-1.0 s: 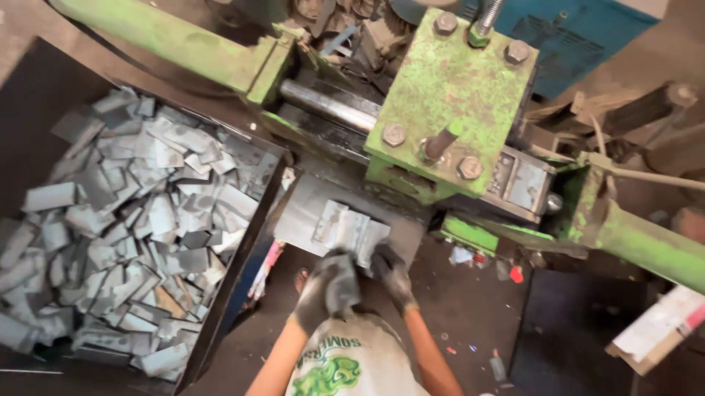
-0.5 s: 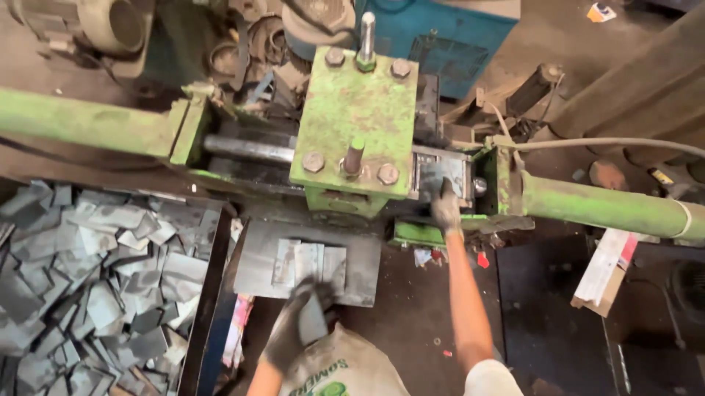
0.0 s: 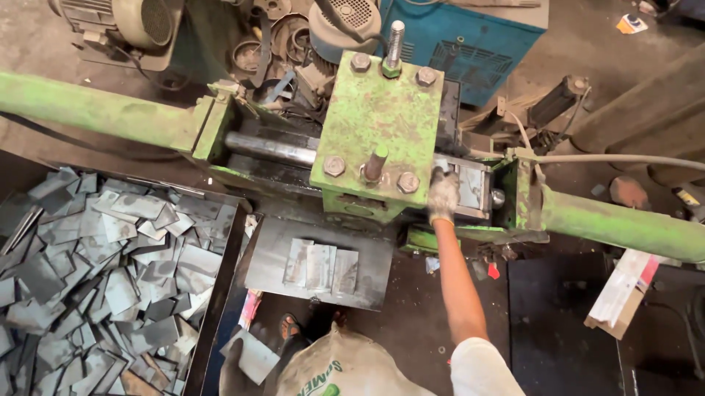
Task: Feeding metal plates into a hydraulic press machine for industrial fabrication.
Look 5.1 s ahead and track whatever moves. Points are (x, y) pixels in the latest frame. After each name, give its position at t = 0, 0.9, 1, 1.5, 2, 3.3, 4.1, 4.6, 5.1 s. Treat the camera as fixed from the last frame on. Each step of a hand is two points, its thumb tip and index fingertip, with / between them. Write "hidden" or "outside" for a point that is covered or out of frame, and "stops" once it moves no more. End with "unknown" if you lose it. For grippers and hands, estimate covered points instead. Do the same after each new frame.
grey rectangular metal plate: (444, 176) (447, 178) (456, 179) (472, 232) (269, 259) (307, 266) stops
smooth grey metal plate: (252, 355) (288, 318) (290, 318) (275, 335) (249, 382) (354, 298) (452, 186) (450, 187) (460, 185)
left hand: (237, 343)/(240, 327) (275, 301)/(282, 285) (278, 304)/(290, 289) (263, 316)/(279, 307) (237, 363)/(246, 346) (343, 283)/(342, 275) (281, 319)/(287, 313) (313, 306)/(320, 298) (305, 303)/(314, 298)
right hand: (439, 178)/(442, 175) (409, 191)/(409, 181) (417, 181)/(418, 170) (478, 234)/(476, 231) (276, 260)/(278, 232) (364, 305)/(359, 284) (429, 209)/(433, 184) (425, 207)/(430, 190) (423, 208)/(422, 199)

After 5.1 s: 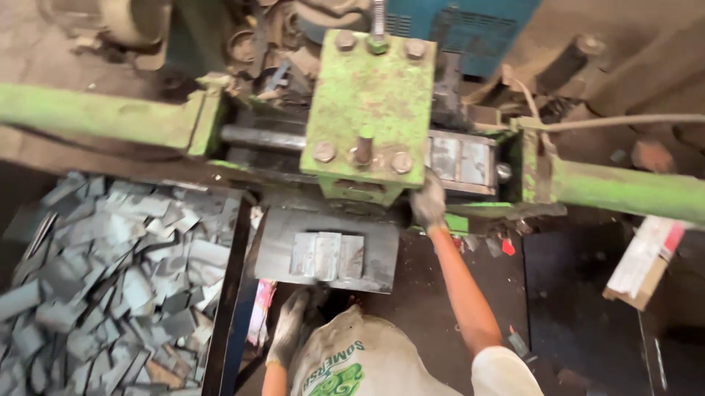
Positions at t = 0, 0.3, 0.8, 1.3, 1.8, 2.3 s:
stained grey metal plate: (351, 256) (344, 261) (336, 268) (339, 263) (341, 258) hidden
left hand: (302, 294)/(311, 288) (294, 254)/(280, 231) (307, 250)/(297, 231) (304, 246)/(286, 227) (308, 251)/(289, 231) (272, 343)/(277, 348)
right hand: (410, 187)/(409, 178) (335, 254)/(338, 234) (312, 251)/(316, 232) (308, 273)/(302, 227) (337, 237)/(353, 225) (299, 257)/(313, 224)

